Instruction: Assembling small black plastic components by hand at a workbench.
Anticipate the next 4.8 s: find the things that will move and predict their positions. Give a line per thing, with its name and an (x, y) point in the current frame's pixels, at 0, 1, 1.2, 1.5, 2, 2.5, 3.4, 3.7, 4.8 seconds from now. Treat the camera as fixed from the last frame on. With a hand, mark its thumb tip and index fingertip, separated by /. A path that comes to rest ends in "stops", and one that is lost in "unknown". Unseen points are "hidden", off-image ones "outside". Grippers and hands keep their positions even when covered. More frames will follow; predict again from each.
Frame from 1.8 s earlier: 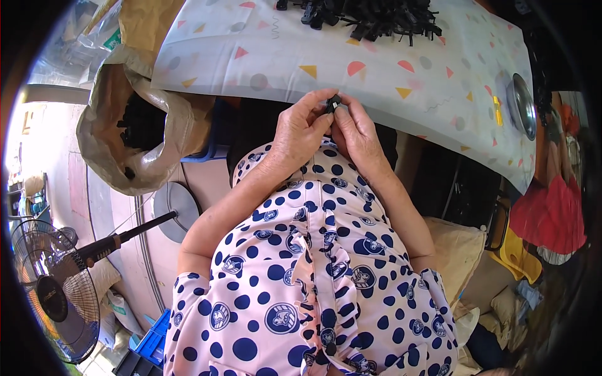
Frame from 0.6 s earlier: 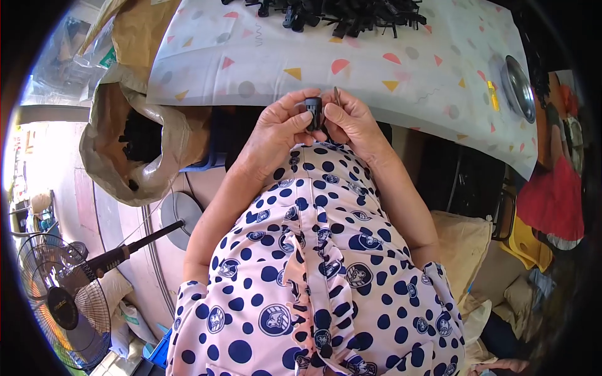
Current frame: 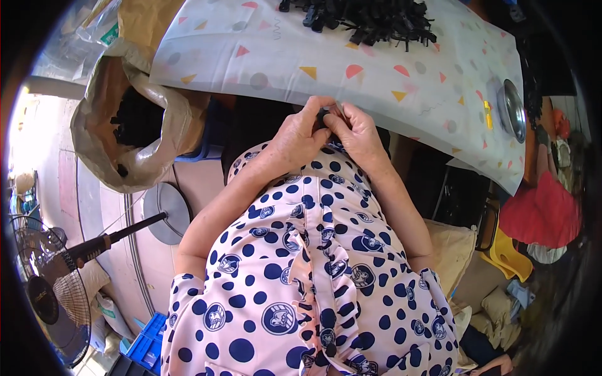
small metal blade: (340, 109) hidden hidden hidden (340, 46) (332, 96) (324, 113) (335, 104) (329, 105)
black plastic component: (324, 116) (307, 107) (302, 131) hidden hidden hidden hidden hidden hidden
black plastic component: hidden hidden hidden hidden (327, 66) (323, 99) (320, 111) (305, 95) (323, 102)
left hand: (326, 128)/(330, 103) (318, 108)/(313, 104) (308, 103)/(311, 118) (312, 109)/(315, 111) (333, 90)/(326, 45) (329, 108)/(326, 91) (318, 118)/(320, 103) (313, 103)/(314, 88) (319, 111)/(324, 93)
right hand: (327, 117)/(324, 117) (336, 92)/(340, 84) (373, 45)/(370, 35) (370, 33)/(370, 23) (327, 53)/(322, 58) (335, 97)/(330, 107) (326, 115)/(319, 116) (335, 107)/(327, 108) (335, 105)/(320, 105)

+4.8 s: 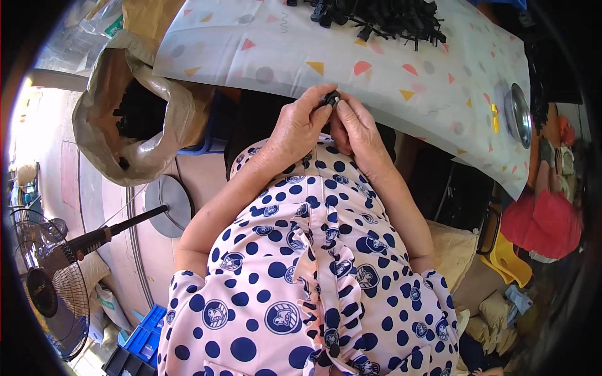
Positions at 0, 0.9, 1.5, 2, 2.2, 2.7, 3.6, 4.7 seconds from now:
small metal blade: (336, 102) (416, 63) (447, 51) (417, 63) (401, 71) (346, 99) (349, 97) (341, 107)
black plastic component: (330, 99) (169, 60) hidden hidden hidden hidden hidden hidden
black plastic component: hidden hidden hidden (371, 53) (335, 69) (340, 94) (323, 87) (332, 104)
left hand: (325, 107)/(331, 89) (169, 73)/(170, 52) (157, 72)/(156, 56) (343, 58)/(350, 54) (321, 67)/(335, 63) (339, 106)/(342, 86) (321, 90)/(325, 72) (336, 116)/(338, 96)
right hand: (343, 102)/(326, 101) (397, 61)/(398, 58) (439, 56)/(440, 60) (387, 76)/(383, 80) (348, 96)/(347, 102) (353, 98)/(340, 87) (345, 101)/(339, 93) (345, 109)/(336, 117)

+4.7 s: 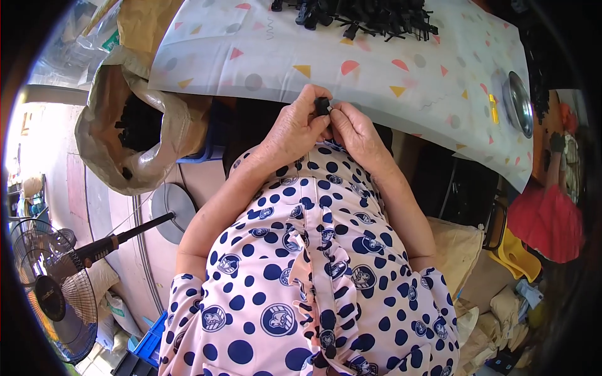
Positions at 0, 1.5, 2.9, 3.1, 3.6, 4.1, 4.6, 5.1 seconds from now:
small metal blade: (330, 109) (344, 71) (323, 106) (331, 97) (346, 90) (351, 100) (331, 99) (341, 61)
black plastic component: (322, 106) hidden hidden hidden (298, 135) hidden hidden hidden
black plastic component: hidden (318, 84) (318, 106) (307, 91) (317, 105) (327, 108) (326, 97) (224, 75)
left hand: (326, 118)/(327, 98) (335, 102)/(318, 69) (320, 115)/(318, 97) (318, 101)/(313, 88) (313, 105)/(330, 90) (328, 117)/(337, 97) (324, 108)/(330, 87) (224, 91)/(224, 69)
right hand: (334, 111)/(326, 119) (330, 78)/(330, 92) (324, 109)/(321, 109) (331, 99)/(323, 98) (336, 95)/(328, 92) (333, 104)/(324, 102) (333, 100)/(320, 97) (333, 71)/(326, 57)

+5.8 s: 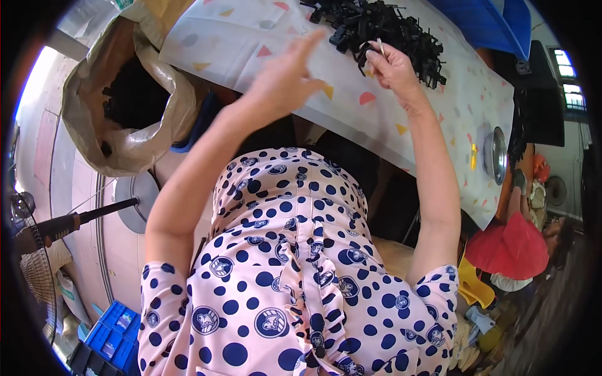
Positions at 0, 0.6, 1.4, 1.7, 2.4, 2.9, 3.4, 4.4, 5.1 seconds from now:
small metal blade: (381, 48) (367, 100) (336, 103) (350, 104) (360, 112) (335, 114) (350, 109) (379, 100) (335, 99)
black plastic component: (362, 58) (349, 101) (331, 105) (327, 86) (338, 118) (327, 110) (271, 74) hidden hidden
black plastic component: hidden hidden hidden hidden hidden hidden hidden (356, 91) (330, 95)
left hand: (317, 82)/(317, 33) (352, 115)/(356, 91) (330, 113)/(339, 93) (326, 99)/(332, 78) (340, 129)/(351, 107) (333, 123)/(334, 110) (275, 80)/(274, 66) (360, 109)/(356, 80) (324, 107)/(332, 83)
right hand: (367, 52)/(361, 48) (358, 100)/(349, 107) (340, 104)/(331, 93) (344, 109)/(340, 96) (349, 117)/(344, 119) (338, 118)/(328, 119) (330, 89)/(328, 79) (367, 96)/(360, 101) (342, 97)/(327, 93)

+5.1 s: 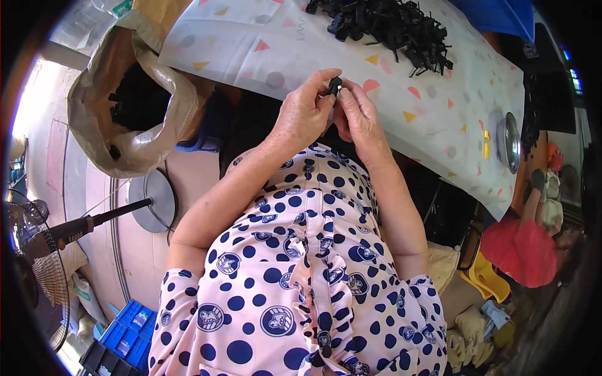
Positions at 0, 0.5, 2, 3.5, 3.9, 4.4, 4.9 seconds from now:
small metal blade: (339, 89) (339, 88) hidden (401, 44) (356, 66) (351, 87) (345, 82)
black plastic component: (334, 86) (335, 89) (329, 103) hidden hidden hidden hidden
black plastic component: hidden hidden hidden (385, 56) (340, 71) (347, 84) (341, 84)
left hand: (329, 98)/(336, 74) (329, 97)/(341, 74) (333, 116)/(337, 97) (303, 78)/(287, 31) (343, 86)/(341, 59) (347, 96)/(353, 79) (337, 87)/(349, 70)
right hand: (346, 87)/(331, 84) (342, 89)/(330, 83) (340, 105)/(335, 113) (388, 43)/(385, 52) (341, 68)/(340, 76) (356, 88)/(345, 81) (347, 86)/(339, 78)

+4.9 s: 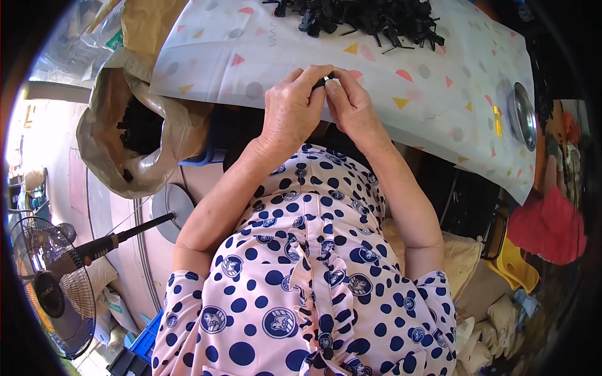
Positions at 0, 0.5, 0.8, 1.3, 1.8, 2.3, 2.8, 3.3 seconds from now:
small metal blade: (326, 79) (343, 76) (353, 79) (353, 87) (337, 92) (379, 65) (410, 48) (364, 70)
black plastic component: (322, 82) (298, 73) (302, 73) (329, 97) (328, 89) (256, 68) hidden hidden
black plastic component: hidden hidden hidden hidden hidden hidden (397, 48) (350, 66)
left hand: (317, 86)/(326, 66) (292, 76)/(297, 58) (293, 75)/(301, 58) (334, 110)/(340, 86) (331, 102)/(333, 85) (264, 75)/(260, 59) (208, 90)/(191, 62) (356, 84)/(348, 53)
right hand: (328, 83)/(321, 76) (328, 84)/(323, 83) (330, 87)/(328, 84) (336, 93)/(336, 100) (340, 96)/(332, 103) (347, 62)/(347, 60) (398, 51)/(404, 58) (354, 73)/(351, 82)

